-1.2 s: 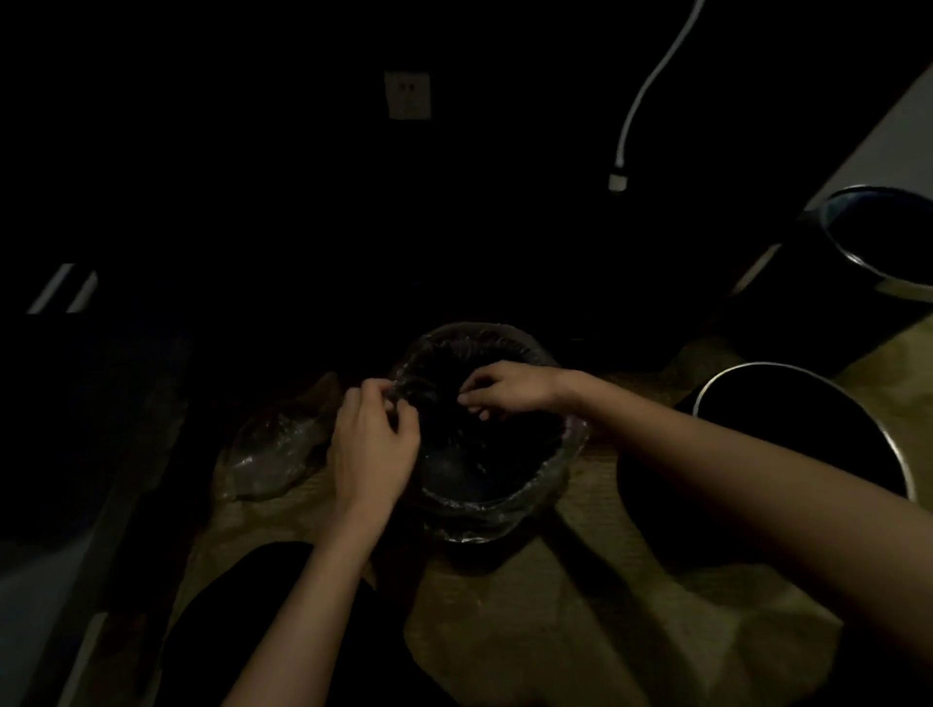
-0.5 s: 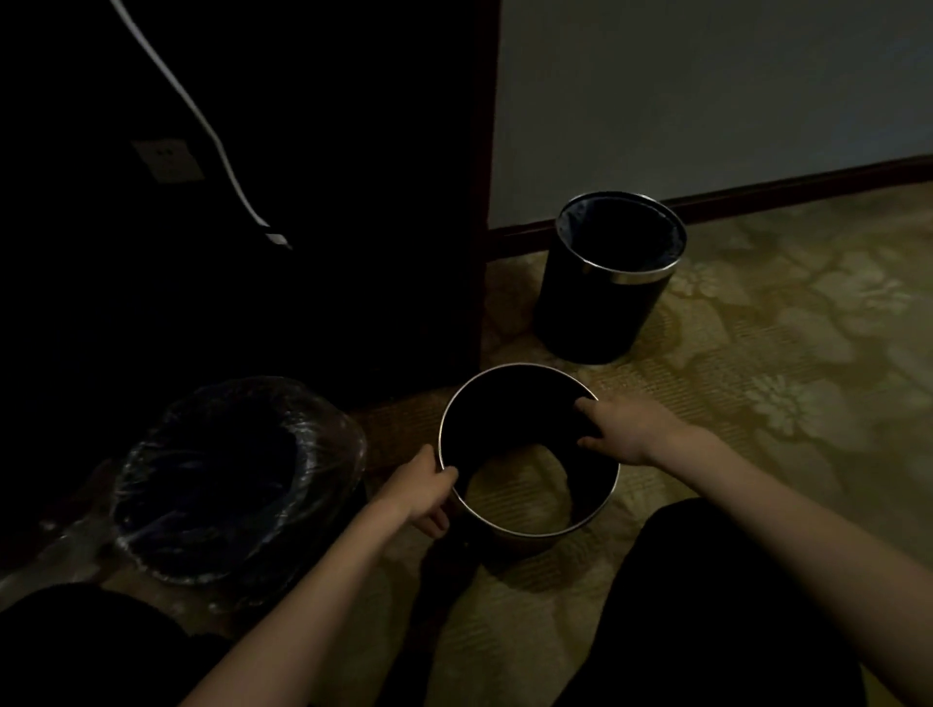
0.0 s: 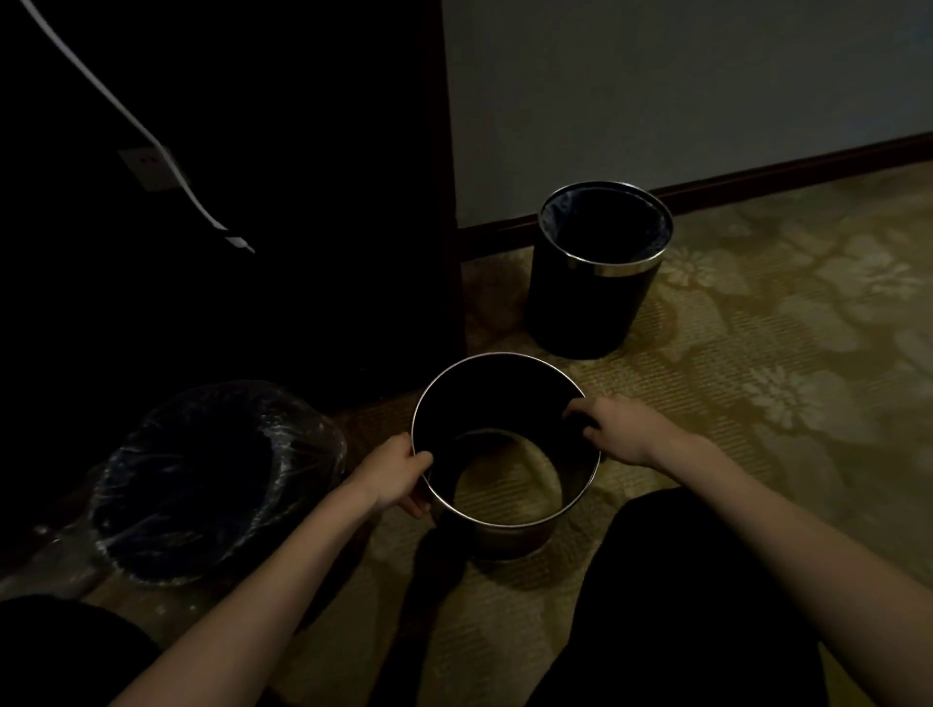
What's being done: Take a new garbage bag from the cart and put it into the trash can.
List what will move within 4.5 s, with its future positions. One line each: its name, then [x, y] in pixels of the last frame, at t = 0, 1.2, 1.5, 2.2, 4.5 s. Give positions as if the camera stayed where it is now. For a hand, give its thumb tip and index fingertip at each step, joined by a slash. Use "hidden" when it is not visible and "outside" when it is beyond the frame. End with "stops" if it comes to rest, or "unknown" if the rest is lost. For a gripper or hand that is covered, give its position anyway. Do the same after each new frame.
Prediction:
black trash can sleeve with silver rim: [504, 445] outside outside [82, 476] [130, 488]
clear plastic garbage bag: [211, 484] [211, 484] [211, 484] [211, 484] [245, 481]
left hand: [428, 455]/[436, 457] outside outside [42, 493]/[45, 516] [99, 528]/[105, 525]
right hand: [588, 428]/[563, 415] [50, 339]/[22, 307] [86, 355]/[74, 327] [249, 421]/[245, 430] [216, 516]/[233, 503]

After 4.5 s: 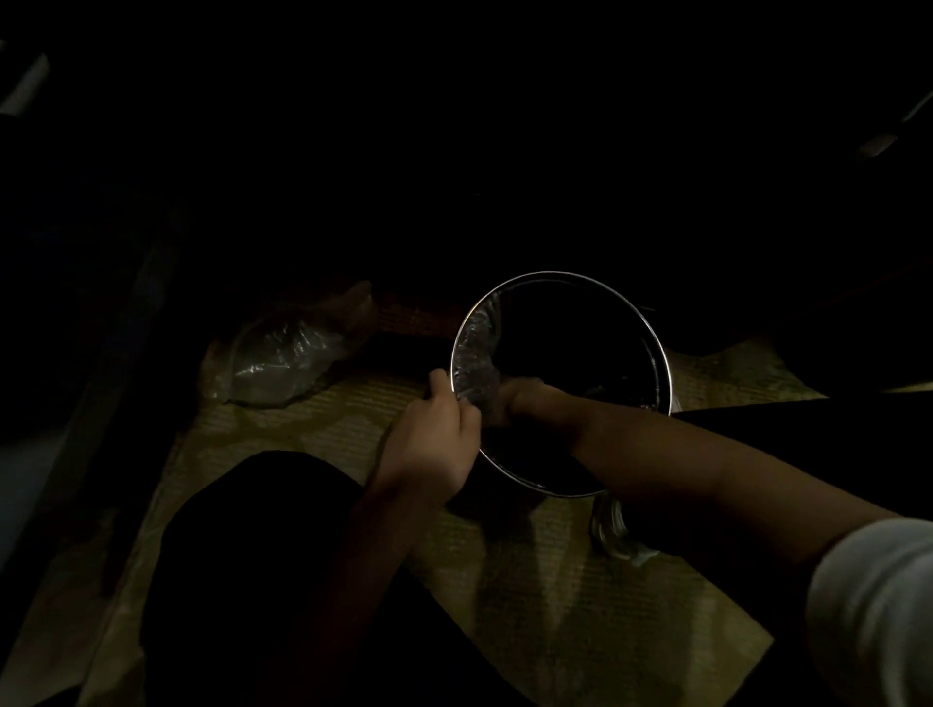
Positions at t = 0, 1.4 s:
right hand: [503, 411]/[501, 397] [523, 415]/[529, 395]

